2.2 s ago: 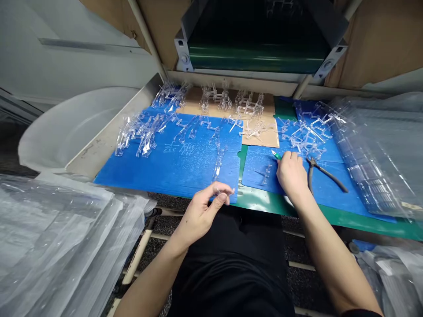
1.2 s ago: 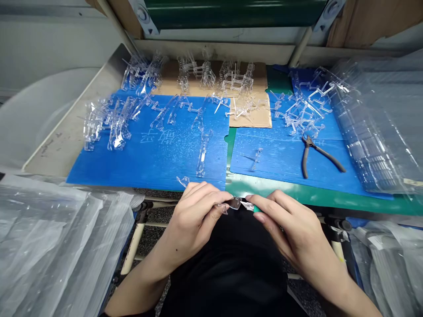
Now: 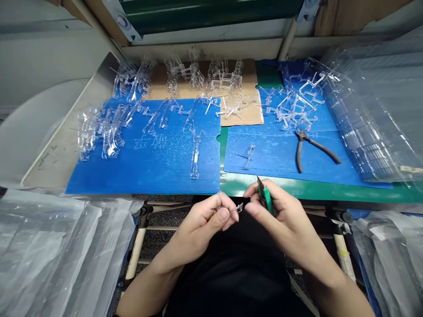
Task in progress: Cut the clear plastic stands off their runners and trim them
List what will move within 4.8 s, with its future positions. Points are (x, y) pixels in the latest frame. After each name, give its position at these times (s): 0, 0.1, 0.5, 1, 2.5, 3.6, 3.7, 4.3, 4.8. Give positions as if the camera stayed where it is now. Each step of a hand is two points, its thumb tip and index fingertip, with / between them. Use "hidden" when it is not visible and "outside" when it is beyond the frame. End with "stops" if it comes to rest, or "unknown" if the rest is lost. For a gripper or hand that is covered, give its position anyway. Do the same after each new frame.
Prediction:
green utility knife: (266, 196) (257, 191) (278, 218) (248, 212) (250, 233) (257, 209) (258, 210) (259, 199) (259, 203)
clear plastic stand: (233, 209) (231, 208) (231, 217) (230, 220) (236, 233) (232, 238) (232, 237) (235, 232) (202, 188)
left hand: (226, 207)/(235, 219) (221, 205)/(234, 219) (223, 206)/(234, 226) (220, 213)/(232, 231) (231, 227)/(233, 243) (226, 231)/(231, 249) (226, 231)/(232, 249) (227, 227)/(235, 246) (190, 175)/(182, 156)
right hand: (245, 202)/(245, 201) (254, 199)/(243, 193) (244, 214)/(245, 219) (251, 221)/(235, 204) (256, 239)/(246, 239) (256, 217)/(245, 205) (256, 218)/(247, 208) (236, 210)/(234, 217) (239, 205)/(236, 203)

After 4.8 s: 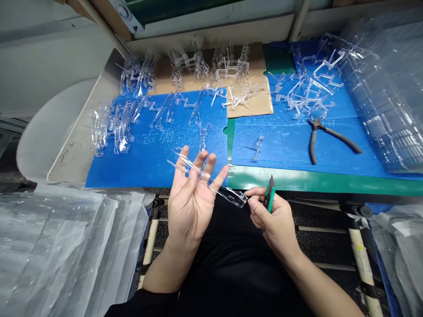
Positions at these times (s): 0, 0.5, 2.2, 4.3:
green utility knife: (270, 195) (270, 205) outside (386, 223)
clear plastic stand: (210, 180) (208, 183) (400, 290) hidden
clear plastic stand: (204, 141) (204, 141) hidden (219, 153)
left hand: (197, 168)/(189, 148) (199, 170)/(182, 146) (399, 308)/(359, 278) (229, 152)/(225, 150)
right hand: (249, 198)/(245, 195) (241, 207)/(239, 208) outside/(419, 294) (366, 217)/(347, 197)

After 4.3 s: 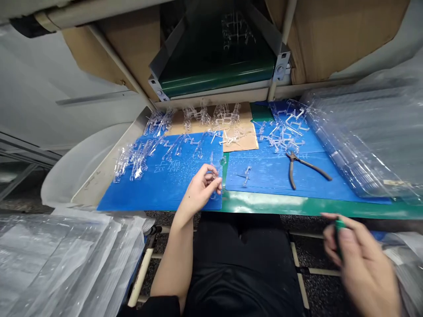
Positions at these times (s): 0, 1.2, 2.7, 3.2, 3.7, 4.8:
green utility knife: (340, 234) (249, 227) (269, 222) (266, 223) (248, 211) (235, 230)
clear plastic stand: (214, 179) (227, 218) (229, 223) (226, 224) (224, 222) (226, 228)
left hand: (222, 178)/(219, 177) (233, 219)/(236, 216) (232, 224)/(236, 229) (231, 225)/(234, 230) (215, 220)/(230, 229) (220, 226)/(227, 237)
right hand: (324, 230)/(313, 215) (252, 231)/(243, 218) (238, 221)/(237, 223) (236, 222)/(234, 223) (246, 219)/(235, 201) (243, 238)/(228, 211)

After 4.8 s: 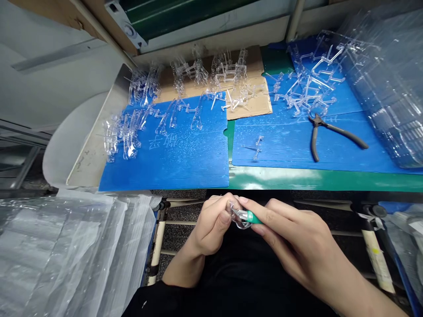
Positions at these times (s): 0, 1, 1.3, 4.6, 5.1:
green utility knife: (250, 217) (252, 220) (261, 202) hidden hidden
clear plastic stand: (237, 217) (239, 223) (241, 228) hidden hidden
left hand: (230, 215)/(239, 223) (231, 219)/(241, 230) (233, 221)/(243, 232) unknown
right hand: (259, 225)/(239, 196) (262, 232)/(242, 203) (267, 216)/(253, 188) unknown

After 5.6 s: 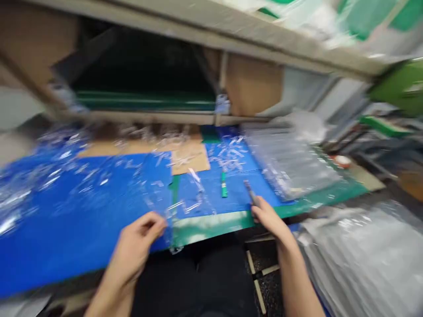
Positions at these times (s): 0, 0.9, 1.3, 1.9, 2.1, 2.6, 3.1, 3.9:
grey-handled cutting pliers: (251, 195) (169, 267) (157, 271) (144, 254) (147, 246) (202, 260) (213, 264) (182, 263)
clear plastic stand: (169, 225) (141, 242) (127, 247) (126, 239) (132, 226) (126, 218) (121, 210) (121, 210)
clear plastic stand: (202, 191) (210, 218) (205, 220) (194, 216) (193, 210) (193, 210) (193, 210) (161, 218)
clear plastic runner: (185, 207) (187, 228) (180, 230) (168, 220) (175, 215) (175, 215) (175, 215) (181, 209)
left hand: (165, 221)/(161, 233) (154, 240)/(152, 255) (144, 243)/(141, 260) (146, 229)/(133, 249) (146, 218)/(130, 237) (183, 207)/(188, 207) (192, 188)/(195, 188) (159, 209)/(152, 222)
right hand: (240, 202)/(240, 204) (170, 294)/(172, 289) (163, 299)/(162, 296) (149, 277)/(159, 275) (149, 271)/(162, 268) (199, 290)/(203, 295) (206, 288)/(209, 291) (180, 283)/(183, 283)

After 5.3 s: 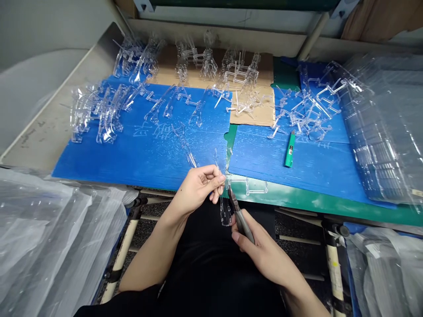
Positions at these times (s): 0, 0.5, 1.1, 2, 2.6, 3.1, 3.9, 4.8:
green utility knife: (290, 150) (290, 150) (290, 150) (273, 187) (269, 203) (266, 222) (273, 220) (269, 223)
grey-handled cutting pliers: (239, 217) (249, 215) (347, 155) (351, 160) stops
clear plastic stand: (225, 188) (231, 186) (239, 130) (226, 186) (219, 207) (226, 213) (231, 215) (240, 225)
clear plastic runner: (249, 186) (257, 182) hidden hidden hidden hidden hidden hidden
left hand: (229, 175)/(221, 187) (238, 172)/(227, 183) (263, 118)/(250, 118) (221, 193)/(226, 194) (222, 209)/(232, 211) (231, 215)/(241, 216) (237, 218)/(245, 221) (249, 229)/(253, 240)
right hand: (231, 231)/(231, 231) (238, 231)/(240, 232) (329, 158)/(338, 155) (273, 185)/(268, 186) (271, 207)/(253, 197) (272, 229)/(261, 211) (275, 226)/(266, 211) (270, 232)/(259, 217)

